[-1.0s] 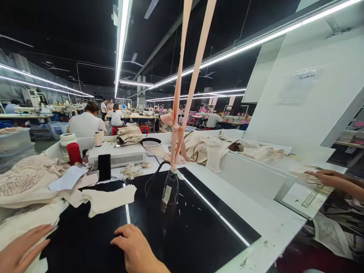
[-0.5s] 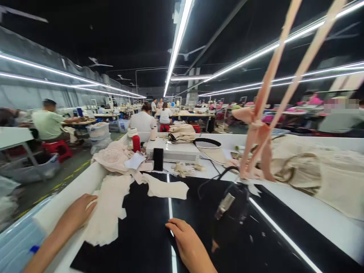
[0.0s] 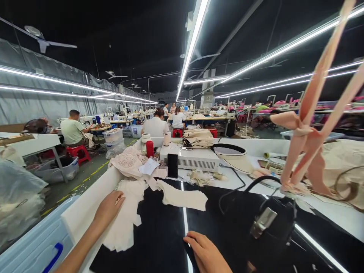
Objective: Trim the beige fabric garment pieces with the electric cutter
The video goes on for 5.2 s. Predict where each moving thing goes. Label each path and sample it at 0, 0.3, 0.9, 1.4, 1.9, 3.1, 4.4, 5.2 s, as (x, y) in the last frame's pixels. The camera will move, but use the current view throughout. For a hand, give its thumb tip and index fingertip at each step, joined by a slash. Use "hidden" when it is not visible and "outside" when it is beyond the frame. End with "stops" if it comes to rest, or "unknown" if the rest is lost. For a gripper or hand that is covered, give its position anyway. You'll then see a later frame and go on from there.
black electric cutter: (272, 226) (272, 226) (272, 226) (272, 226) (272, 226) (272, 226) (272, 226) (243, 218)
beige fabric piece: hidden hidden (123, 212) (124, 211) (174, 262) outside outside outside
left hand: (121, 197)/(123, 198) (125, 194)/(126, 198) (124, 192)/(126, 196) (134, 192)/(129, 196) (178, 233)/(169, 237) (194, 257)/(176, 268) outside outside
right hand: (196, 248)/(182, 239) (196, 251)/(181, 242) (195, 249)/(180, 241) (194, 249)/(180, 241) (194, 257)/(179, 272) (207, 242)/(207, 262) unknown

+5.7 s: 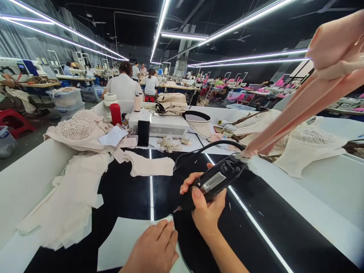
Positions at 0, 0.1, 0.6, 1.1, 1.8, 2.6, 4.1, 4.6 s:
black electric cutter: (213, 184) (212, 183) (202, 181) (203, 183) (206, 186) (210, 184) (206, 188) (206, 189)
left hand: (178, 250)/(176, 231) (179, 249)/(176, 231) (179, 247)/(176, 231) (178, 243)/(177, 231) (178, 246)/(175, 231) (178, 248)/(174, 231) (173, 247)/(174, 232) (174, 247)/(174, 233)
right hand: (191, 182)/(207, 165) (190, 182)/(205, 166) (186, 180)/(198, 162) (191, 185)/(196, 168) (190, 186)/(198, 168) (191, 183)/(201, 169) (183, 189)/(190, 173) (184, 188)/(190, 174)

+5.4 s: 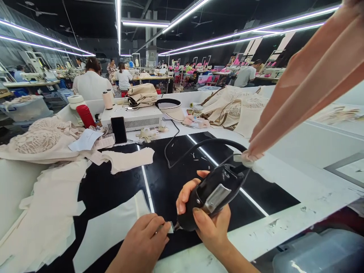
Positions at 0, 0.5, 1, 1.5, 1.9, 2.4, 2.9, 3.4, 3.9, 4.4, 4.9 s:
black electric cutter: (213, 196) (212, 200) (208, 200) (206, 197) (209, 192) (205, 192) (205, 194) (203, 194) (203, 194) (203, 194) (208, 199)
left hand: (168, 236)/(171, 224) (168, 237)/(171, 234) (166, 235)/(170, 236) (167, 233)/(169, 236) (166, 235)/(170, 233) (165, 236)/(170, 234) (163, 234)/(170, 237) (166, 236)/(170, 231) stops
right hand: (194, 204)/(198, 175) (191, 208)/(197, 178) (190, 205)/(195, 178) (189, 202)/(195, 177) (191, 197)/(198, 172) (187, 196)/(196, 173) (185, 201)/(194, 175) (182, 200)/(193, 175) (182, 200)/(192, 175) (182, 199)/(192, 174) (186, 203)/(195, 179)

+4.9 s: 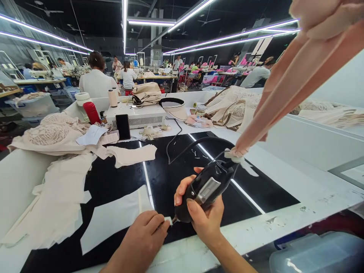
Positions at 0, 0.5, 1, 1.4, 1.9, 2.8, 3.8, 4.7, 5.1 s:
black electric cutter: (206, 190) (207, 192) (208, 188) (209, 189) (207, 193) (199, 190) (188, 187) (196, 189) (188, 187)
left hand: (166, 227)/(170, 221) (156, 228)/(163, 224) (155, 227)/(162, 225) (154, 229)/(159, 228) (154, 230)/(160, 230) (153, 236)/(159, 229) stops
right hand: (186, 193)/(196, 172) (186, 195)/(196, 174) (187, 193)/(195, 171) (187, 194)/(196, 172) (187, 196)/(197, 175) (180, 194)/(188, 184) (166, 191)/(177, 182) (176, 191)/(187, 174) (169, 191)/(181, 176)

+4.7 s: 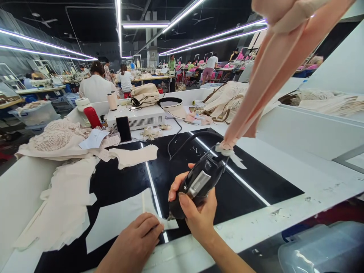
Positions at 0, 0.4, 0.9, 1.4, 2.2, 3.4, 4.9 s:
black electric cutter: (197, 184) (189, 183) (195, 193) (206, 194) (204, 175) (187, 174) (189, 175)
beige fabric piece: (125, 217) (123, 217) (124, 217) (123, 217) (148, 220) (147, 231) (147, 233)
left hand: (157, 233)/(165, 228) (157, 234)/(167, 228) (158, 234)/(168, 226) (156, 233)/(165, 229) (145, 233)/(153, 233) (155, 227)/(166, 206) (157, 228)/(165, 207)
right hand: (178, 188)/(188, 171) (171, 188)/(182, 173) (175, 198)/(183, 178) (186, 198)/(195, 175) (184, 177)/(195, 169) (169, 179)/(177, 170) (171, 180)/(179, 170)

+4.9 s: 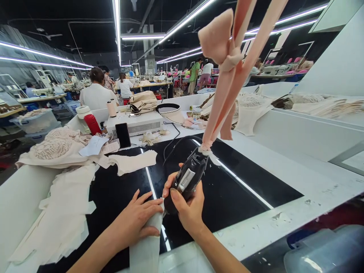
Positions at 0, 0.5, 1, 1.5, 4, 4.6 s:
black electric cutter: (186, 180) (185, 181) (183, 181) (181, 180) (197, 186) (204, 188)
beige fabric piece: (147, 243) (146, 244) (145, 244) (145, 245) (153, 218) (150, 226)
left hand: (157, 236)/(165, 214) (155, 236)/(164, 213) (152, 234)/(162, 214) (152, 235)/(163, 214) (149, 231)/(166, 224) (156, 200)/(165, 200)
right hand: (169, 185)/(177, 175) (167, 185)/(175, 179) (166, 185)/(174, 178) (163, 185)/(170, 178) (176, 194)/(187, 184) (184, 193)/(191, 173)

